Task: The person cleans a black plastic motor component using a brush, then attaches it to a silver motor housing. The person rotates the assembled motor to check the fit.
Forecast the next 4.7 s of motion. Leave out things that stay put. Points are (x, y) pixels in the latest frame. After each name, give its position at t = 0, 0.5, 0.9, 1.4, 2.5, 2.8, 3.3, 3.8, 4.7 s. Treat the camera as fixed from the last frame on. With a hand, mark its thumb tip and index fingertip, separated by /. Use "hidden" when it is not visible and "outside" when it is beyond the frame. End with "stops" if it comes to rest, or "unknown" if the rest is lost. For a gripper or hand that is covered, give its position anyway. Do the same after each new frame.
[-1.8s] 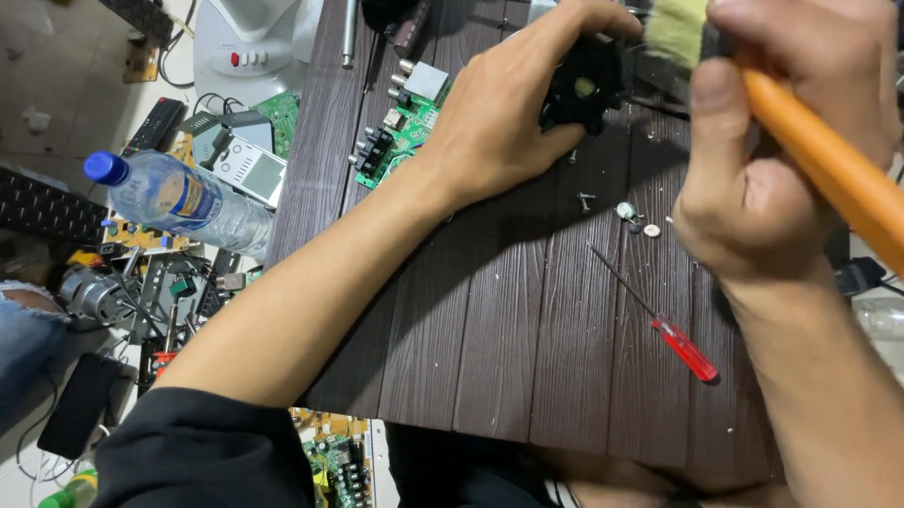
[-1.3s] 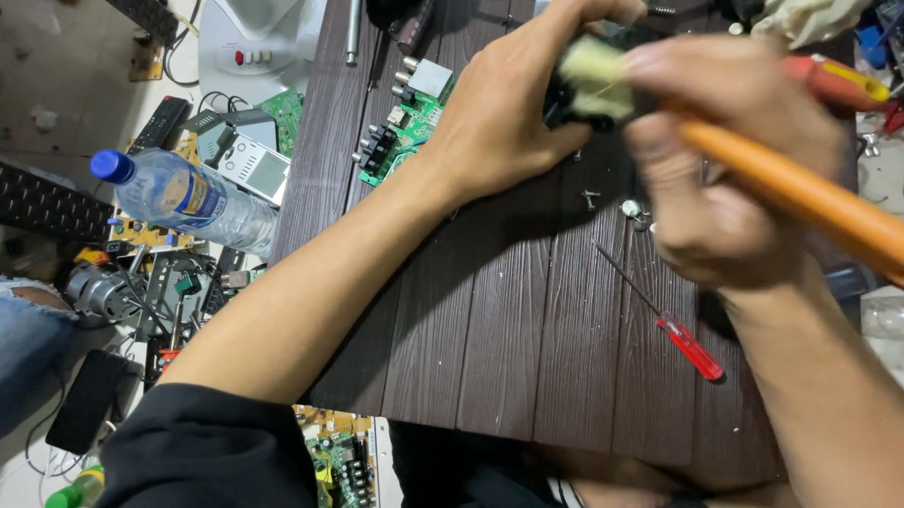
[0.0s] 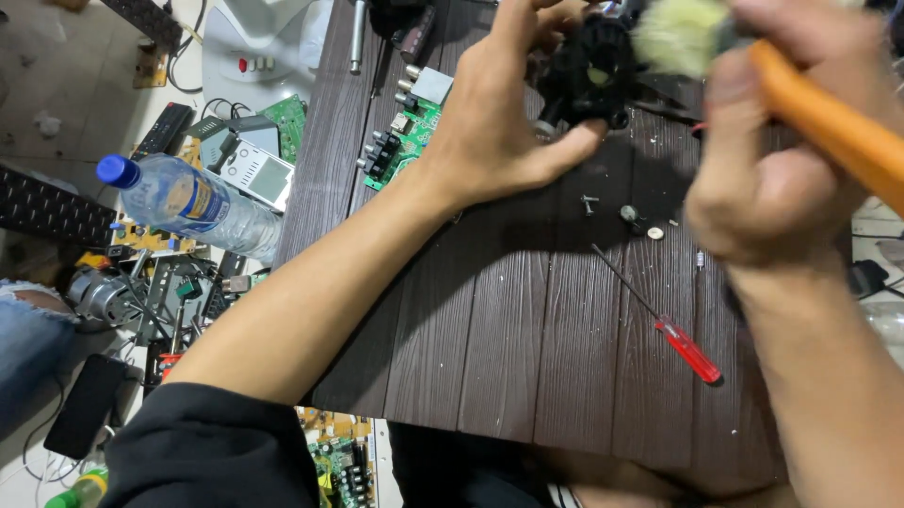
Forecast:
orange-handled paintbrush: (819, 116) (761, 247) (775, 229) (693, 165) (774, 168) (754, 172) (692, 181) (658, 159) (706, 144)
black plastic motor gearbox: (586, 78) (597, 54) (576, 44) (537, 46) (587, 40) (578, 43) (573, 47) stops
left hand: (593, 120)/(573, 7) (621, 85)/(638, 9) (556, 28)/(586, 6) (505, 2)/(532, 39) (562, 18)/(583, 22) (548, 11)/(577, 15) (555, 31)/outside (556, 32)/(576, 17) (614, 65)/outside
right hand: (737, 58)/(745, 7) (681, 199)/(690, 127) (682, 166)/(729, 108) (624, 112)/(616, 88) (699, 96)/(730, 22) (682, 92)/(681, 44) (642, 127)/(645, 76) (626, 97)/(616, 70) (646, 84)/(656, 48)

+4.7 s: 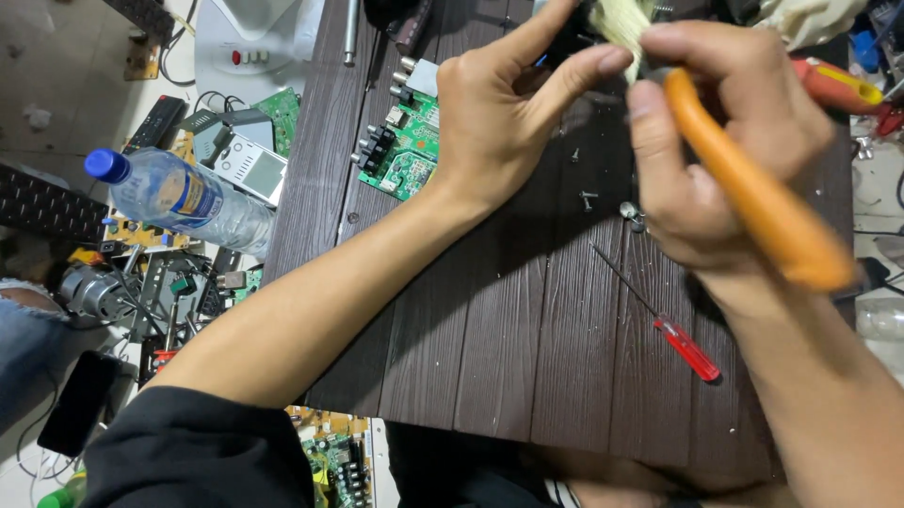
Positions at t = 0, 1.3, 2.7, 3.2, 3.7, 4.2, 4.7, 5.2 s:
orange-handled paintbrush: (706, 141) (791, 116) (688, 234) (669, 229) (717, 237) (712, 226) (681, 210) (643, 233)
black plastic motor gearbox: (568, 40) (575, 41) (549, 56) (527, 81) (529, 81) (529, 74) (531, 58) (533, 43)
left hand: (613, 60)/outside (573, 9)/outside outside/(578, 29) outside/(559, 56) outside/(554, 52) outside/(550, 39) outside/(549, 24) outside/(538, 7)
right hand: (646, 80)/(656, 42) (702, 72)/(690, 88) (616, 188)/(632, 137) (600, 168)/(595, 133) (624, 160)/(607, 146) (640, 142)/(642, 119) (612, 163)/(644, 106) (584, 178)/(627, 119)

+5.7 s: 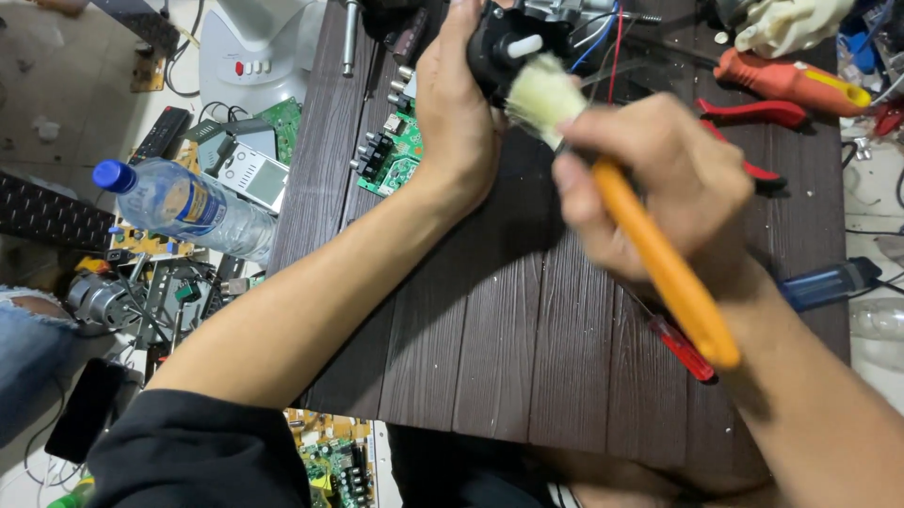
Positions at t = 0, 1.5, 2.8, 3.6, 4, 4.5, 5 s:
orange-handled paintbrush: (629, 214) (647, 186) (704, 107) (682, 116) (672, 120) (690, 162) (685, 153)
black plastic motor gearbox: (511, 51) (508, 55) (536, 85) (575, 98) (523, 75) (498, 13) (499, 18)
left hand: outside/(515, 25) outside/(507, 31) (543, 76)/outside (539, 67)/(557, 23) (484, 30)/outside outside outside
right hand: (572, 150)/(577, 122) (578, 142)/(629, 90) (640, 41)/outside unknown

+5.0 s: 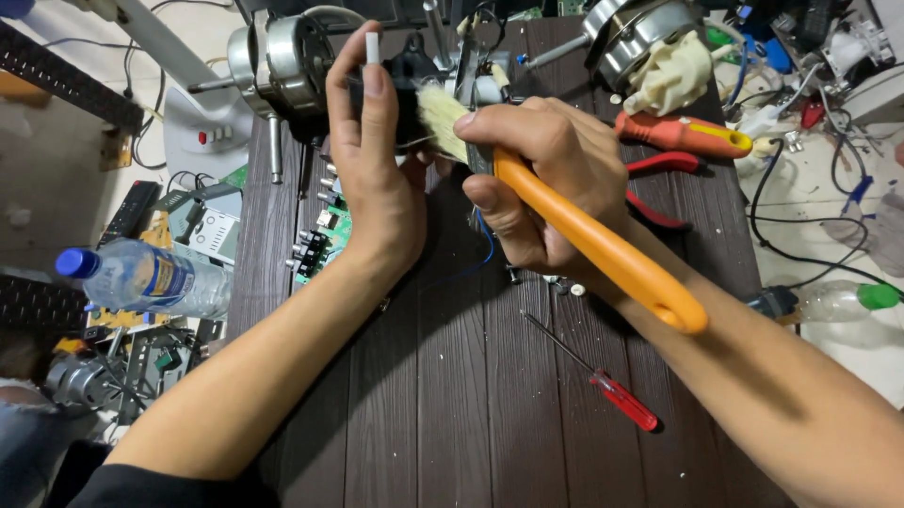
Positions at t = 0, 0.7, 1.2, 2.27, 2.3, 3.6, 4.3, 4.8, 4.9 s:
orange-handled paintbrush: (554, 209) (551, 222) (539, 196) (611, 200) (605, 198) (557, 184) (553, 187) (561, 178) (556, 177)
black plastic motor gearbox: (400, 99) (413, 103) (411, 119) (429, 117) (429, 116) (429, 126) (444, 135) (450, 144) (447, 147)
left hand: (372, 75)/(375, 37) (370, 79)/(402, 57) (369, 87)/(414, 78) (430, 99)/(417, 71) (430, 98)/(416, 61) (449, 113)/(436, 87) (460, 125)/(443, 79) (454, 140)/(452, 82) (449, 134)/(447, 86)
right hand: (470, 190)/(468, 131) (462, 182)/(449, 158) (463, 169)/(455, 145) (521, 144)/(512, 117) (519, 146)/(514, 112) (495, 168)/(490, 78) (504, 184)/(485, 99) (507, 167)/(493, 85) (507, 166)/(494, 83)

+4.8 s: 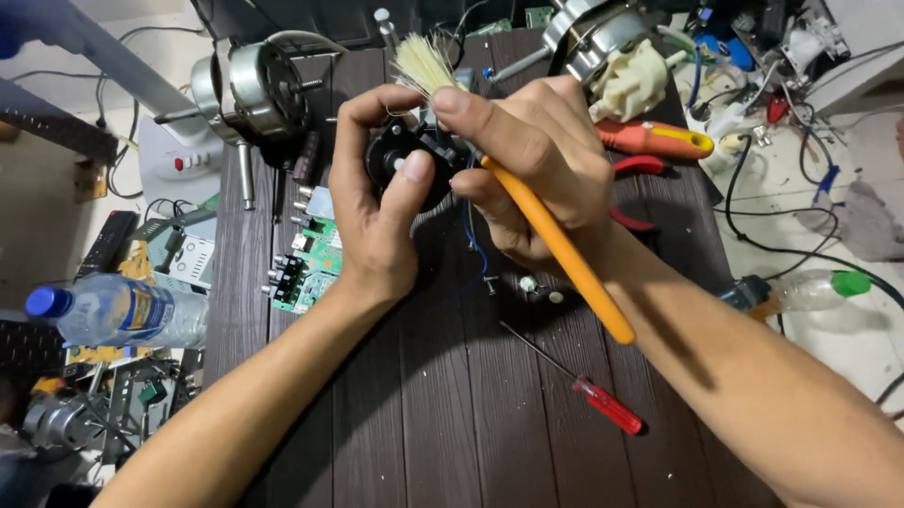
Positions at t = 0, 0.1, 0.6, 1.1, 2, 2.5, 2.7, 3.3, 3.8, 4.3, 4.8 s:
orange-handled paintbrush: (517, 190) (513, 190) (511, 206) (502, 217) (513, 212) (520, 212) (535, 212) (502, 232) (490, 213) (494, 211) (521, 193)
black plastic motor gearbox: (410, 162) (408, 165) (380, 140) (385, 151) (380, 142) (387, 135) (409, 132) (409, 127) (413, 131) (418, 121) (432, 96)
left hand: (411, 158)/(408, 101) (407, 153)/(404, 105) (371, 123)/(369, 96) (388, 133)/(381, 82) (422, 131)/(371, 92) (443, 145)/(366, 80) (466, 147)/(391, 77) (455, 140)/(383, 49) (448, 138)/(410, 60) (464, 142)/(389, 47) (404, 134)/(361, 47)
right hand: (463, 183)/(444, 103) (463, 182)/(445, 102) (460, 199)/(442, 128) (432, 185)/(424, 118) (450, 176)/(432, 117) (468, 192)/(440, 115) (488, 213)/(465, 93) (448, 166)/(448, 116) (443, 136)/(454, 119) (455, 122)/(461, 105) (484, 108)/(494, 130)

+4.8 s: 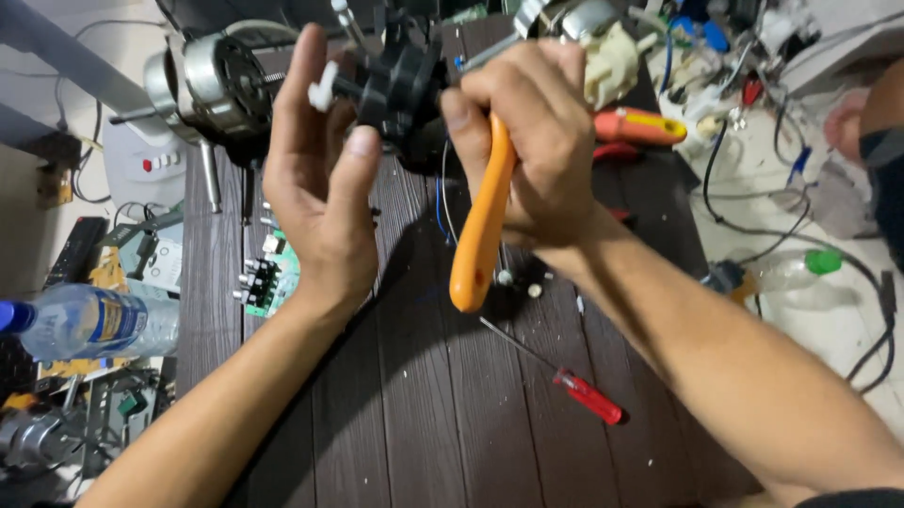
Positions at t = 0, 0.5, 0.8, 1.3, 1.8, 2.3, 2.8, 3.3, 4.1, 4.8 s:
orange-handled paintbrush: (492, 190) (459, 181) (451, 187) (452, 192) (449, 189) (481, 181) (494, 175) (475, 179) (550, 169) (508, 165)
black plastic motor gearbox: (395, 92) (371, 93) (368, 98) (362, 103) (365, 130) (383, 133) (384, 145) (376, 157) (360, 136) (348, 135)
left hand: (368, 133)/(320, 41) (313, 101)/(317, 68) (316, 105)/(319, 87) (305, 105)/(312, 69) (312, 108)/(335, 71) (362, 125)/(364, 77) (433, 157)/(378, 82) (402, 140)/(371, 95) (331, 107)/(331, 66) (303, 85)/(356, 81)
right hand: (448, 104)/(462, 125) (428, 120)/(425, 113) (419, 120)/(437, 126) (406, 124)/(429, 128) (403, 124)/(421, 122) (422, 116)/(435, 113) (427, 113)/(437, 116) (411, 121)/(440, 140) (472, 127)/(465, 86) (405, 134)/(428, 97)

